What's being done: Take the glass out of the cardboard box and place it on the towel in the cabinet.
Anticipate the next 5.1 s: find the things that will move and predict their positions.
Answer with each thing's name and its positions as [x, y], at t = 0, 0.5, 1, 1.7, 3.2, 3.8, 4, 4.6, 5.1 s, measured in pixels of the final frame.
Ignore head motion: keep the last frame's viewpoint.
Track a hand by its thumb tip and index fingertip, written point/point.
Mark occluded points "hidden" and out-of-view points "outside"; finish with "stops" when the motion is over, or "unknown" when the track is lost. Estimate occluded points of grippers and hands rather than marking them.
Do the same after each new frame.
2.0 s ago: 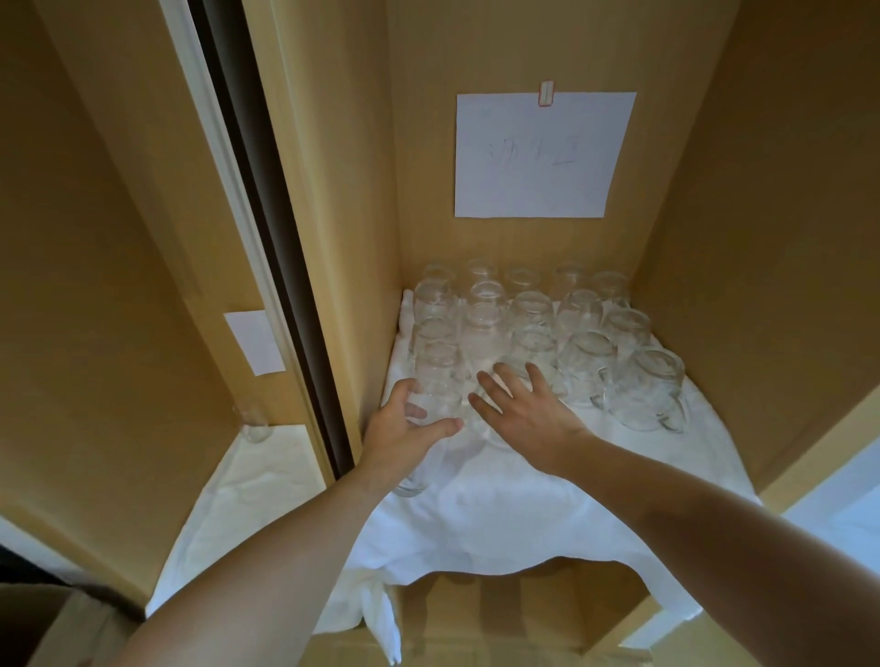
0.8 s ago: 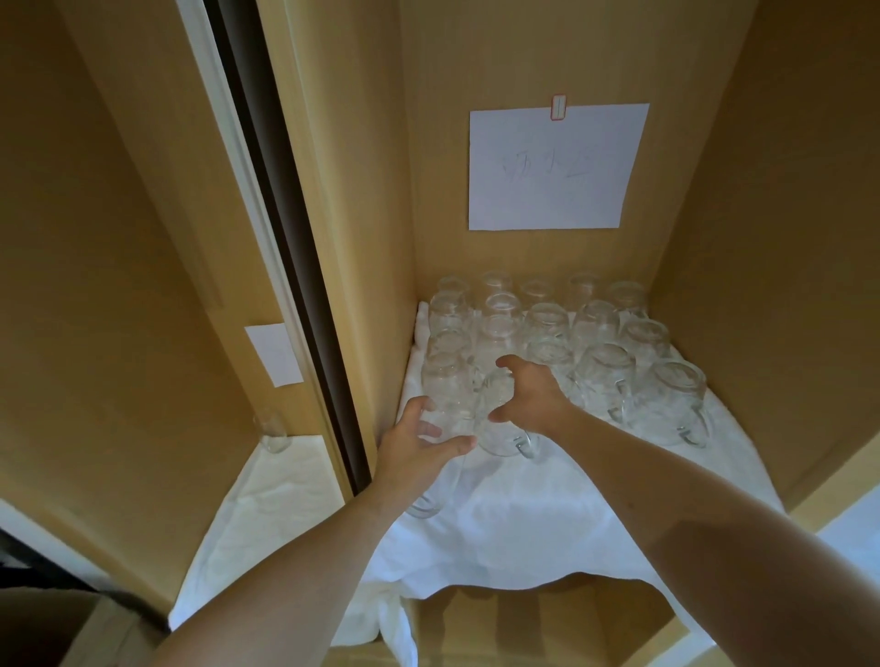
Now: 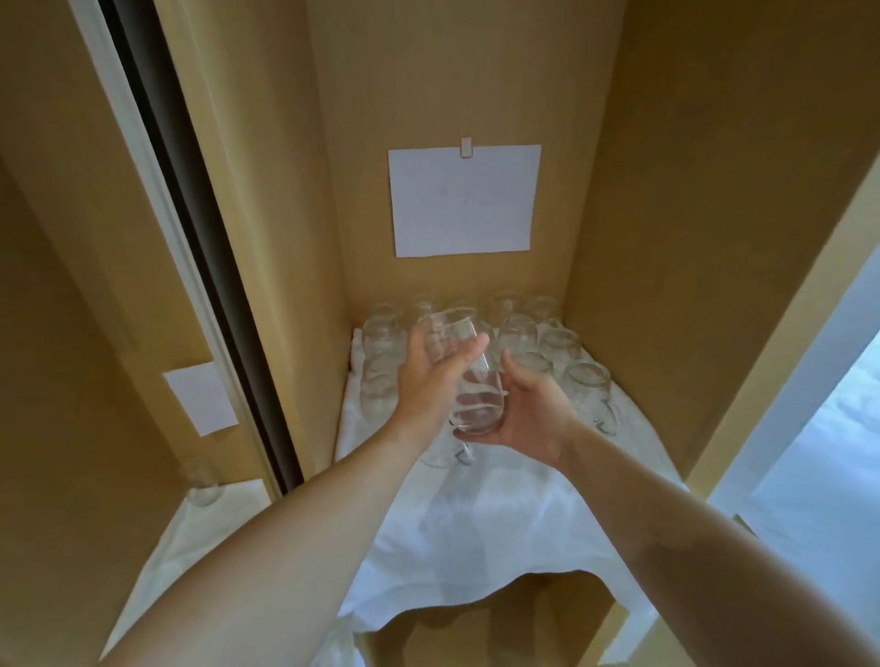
tall clear drinking glass: [470, 371] [538, 392] [512, 407] [503, 418] [438, 486] hidden hidden hidden hidden
left hand: [491, 339]/[454, 319] [465, 379]/[429, 334] [452, 405]/[415, 363] [425, 441]/[397, 403] outside [73, 575]/[55, 537] [108, 543]/[94, 509] [146, 489]/[143, 467] [238, 469]/[233, 452]
right hand: [494, 354]/[462, 385] [528, 410]/[547, 369] [506, 444]/[496, 386] [497, 439]/[474, 391] outside [132, 579]/[163, 532] [152, 551]/[181, 513] [198, 492]/[233, 471] [279, 462]/[303, 451]

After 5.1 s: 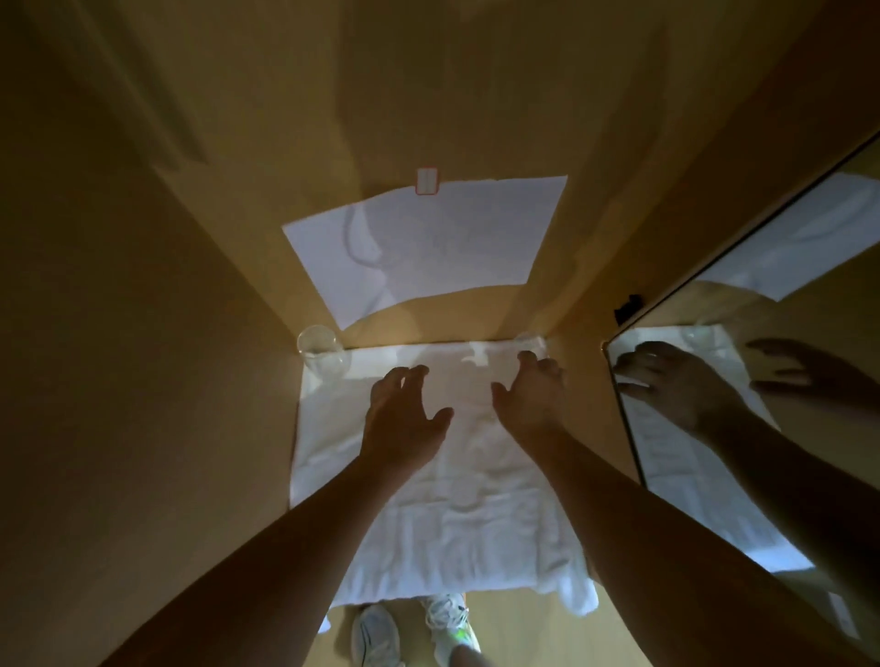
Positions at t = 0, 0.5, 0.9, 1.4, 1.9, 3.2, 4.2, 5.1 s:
tall clear drinking glass: [536, 356] [530, 346] [479, 362] [397, 374] [400, 381] [450, 662] hidden hidden
tall clear drinking glass: [323, 352] [323, 352] [323, 352] [323, 352] [333, 363] [254, 620] hidden outside
left hand: [449, 404]/[420, 363] [450, 406]/[430, 371] [418, 398]/[395, 368] [345, 371]/[304, 340] [344, 379]/[316, 348] outside unknown
right hand: [496, 380]/[524, 358] [502, 359]/[520, 324] [467, 381]/[463, 348] [389, 389]/[383, 354] [385, 406]/[399, 357] outside/[509, 544] unknown

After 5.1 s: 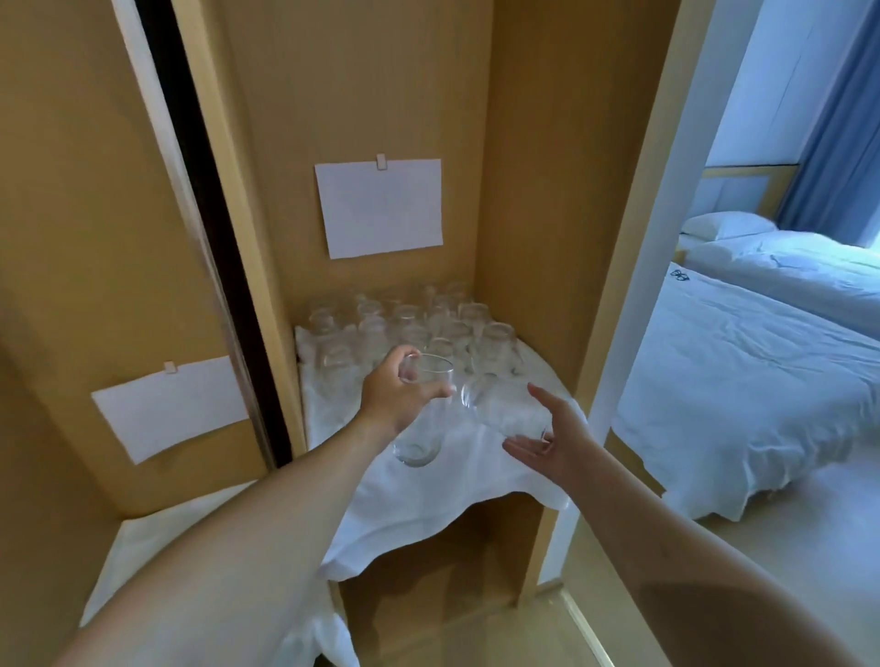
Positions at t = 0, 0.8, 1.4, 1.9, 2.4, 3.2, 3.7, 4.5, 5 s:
tall clear drinking glass: [506, 407] [501, 357] [463, 373] [467, 371] stops
tall clear drinking glass: [422, 410] [429, 379] [423, 386] [438, 377] [486, 345] [507, 370] stops
left hand: [453, 384]/[425, 355] [458, 344]/[421, 329] [449, 351]/[417, 340] [461, 342]/[431, 333] [502, 309]/[464, 309] [484, 313]/[465, 310] [467, 316]/[450, 314] [427, 307]/[408, 294] [384, 315]/[366, 300]
right hand: [519, 386]/[537, 408] [480, 384]/[503, 360] [453, 394]/[483, 367] [475, 397]/[491, 368] [515, 331]/[491, 358] [516, 384]/[521, 342] [511, 377]/[502, 331] [464, 348]/[473, 299] [404, 331]/[413, 298]

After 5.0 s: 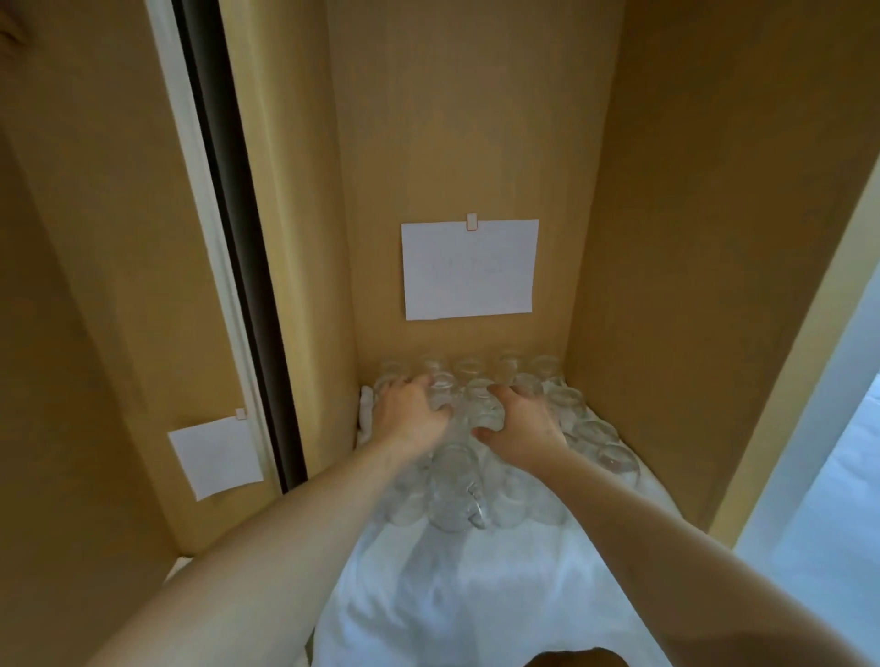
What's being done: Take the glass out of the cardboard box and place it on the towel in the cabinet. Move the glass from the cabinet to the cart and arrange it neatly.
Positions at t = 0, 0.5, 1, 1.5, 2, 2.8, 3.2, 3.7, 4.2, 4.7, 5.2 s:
patterned glass mug with handle: [393, 371] [393, 371] [393, 371] [393, 371] [396, 379] [395, 353] [399, 317] [417, 286] [446, 286] [602, 318] outside
tall clear drinking glass: [435, 364] [435, 364] [435, 364] [435, 364] [434, 367] [441, 342] [449, 310] [486, 301] [544, 308] [757, 382] outside
left hand: [450, 404]/[432, 380] [436, 388]/[422, 374] [415, 366]/[402, 361] [415, 372]/[393, 358] [409, 390]/[402, 376] [412, 361]/[397, 345] [411, 325]/[389, 297] [432, 294]/[386, 274] [465, 297]/[401, 282] [624, 338]/[553, 302] outside
right hand: [472, 427]/[489, 383] [466, 393]/[477, 359] [465, 368]/[470, 345] [430, 360]/[441, 344] [417, 379]/[417, 365] [418, 348]/[427, 335] [438, 317]/[450, 291] [467, 296]/[506, 277] [544, 298]/[605, 313] [698, 388]/[770, 385] outside

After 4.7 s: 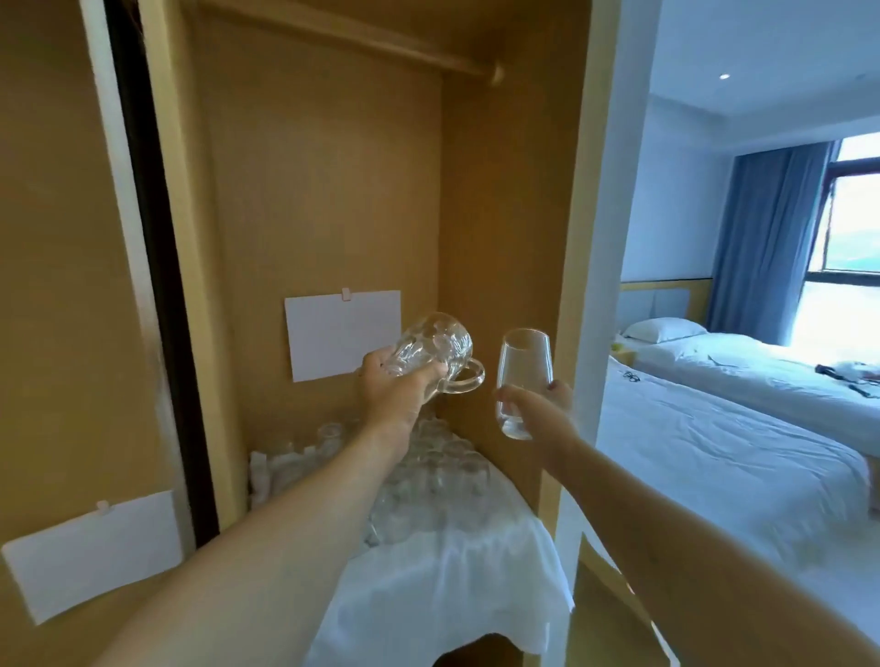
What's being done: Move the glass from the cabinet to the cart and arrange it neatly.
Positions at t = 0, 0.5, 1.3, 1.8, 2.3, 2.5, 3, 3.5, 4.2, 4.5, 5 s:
patterned glass mug with handle: [433, 355] [670, 364] outside outside outside outside outside outside outside outside outside
tall clear drinking glass: [524, 384] [779, 407] outside outside outside outside outside outside outside outside outside
left hand: [446, 365]/[407, 349] [695, 364]/[623, 351] outside outside outside outside outside outside outside outside outside
right hand: [493, 390]/[533, 385] [735, 409]/[797, 401] outside outside outside outside outside outside outside outside outside

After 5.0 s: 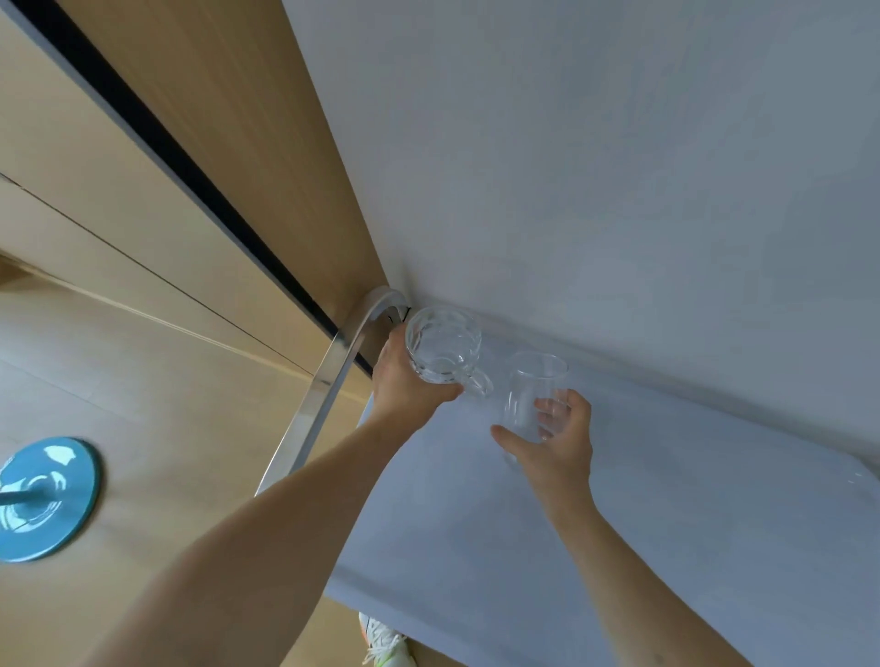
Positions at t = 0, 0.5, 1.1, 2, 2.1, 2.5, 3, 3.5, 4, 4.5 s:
tall clear drinking glass: [531, 406] [527, 408] [505, 444] outside outside outside [430, 643] [441, 564] [450, 488] [439, 417]
left hand: [465, 384]/[435, 327] [466, 378]/[423, 318] [441, 432]/[392, 372] outside outside outside [398, 647]/[382, 603] [409, 569]/[396, 534] [416, 503]/[413, 477] [419, 496]/[413, 479]
right hand: [489, 428]/[550, 391] [483, 431]/[542, 394] [454, 473]/[526, 426] outside outside outside [398, 666]/[441, 620] [411, 577]/[450, 549] [420, 498]/[463, 476] [413, 424]/[452, 408]

